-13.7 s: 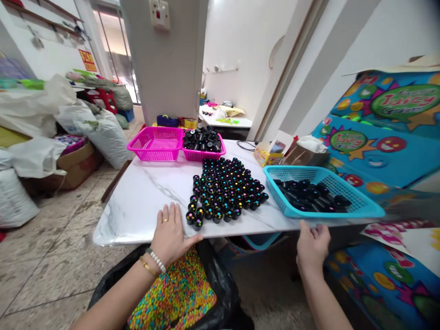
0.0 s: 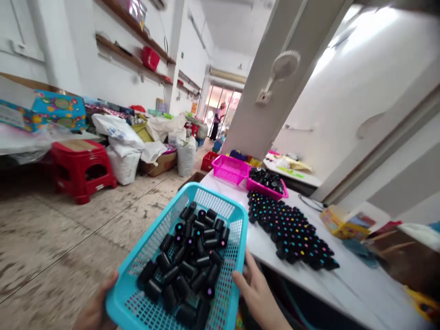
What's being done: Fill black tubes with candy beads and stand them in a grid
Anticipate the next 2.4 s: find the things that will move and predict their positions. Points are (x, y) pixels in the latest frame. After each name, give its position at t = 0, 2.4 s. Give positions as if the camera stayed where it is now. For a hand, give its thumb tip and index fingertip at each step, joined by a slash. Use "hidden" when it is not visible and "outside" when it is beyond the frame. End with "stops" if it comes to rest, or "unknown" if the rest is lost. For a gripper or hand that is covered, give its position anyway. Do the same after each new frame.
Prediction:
right hand: (233, 270)/(234, 244) (225, 262)/(223, 248)

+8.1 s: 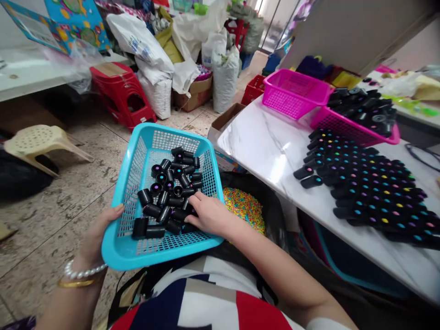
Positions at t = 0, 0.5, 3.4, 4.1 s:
turquoise plastic basket: (165, 194) (143, 190) (173, 200) (174, 196)
black tube with purple bead: (188, 205) (241, 197) hidden hidden
left hand: (129, 206)/(134, 198) (103, 208)/(101, 189) (134, 205)/(140, 199) (134, 203)/(142, 198)
right hand: (190, 214)/(192, 206) (243, 200)/(238, 188) (237, 204)/(228, 196) (203, 195)/(202, 195)

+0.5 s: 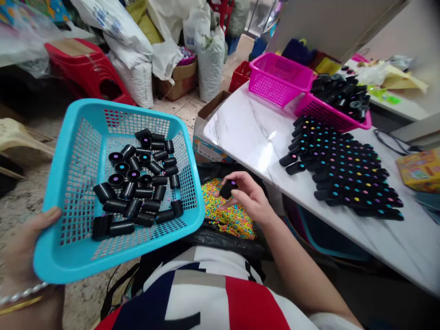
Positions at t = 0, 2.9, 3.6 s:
turquoise plastic basket: (122, 188) (157, 196) (158, 192)
left hand: (72, 211)/(69, 190) (110, 205)/(119, 197) (110, 203)/(121, 196)
right hand: (231, 191)/(225, 178) (224, 195)/(215, 187) (190, 188)/(190, 188)

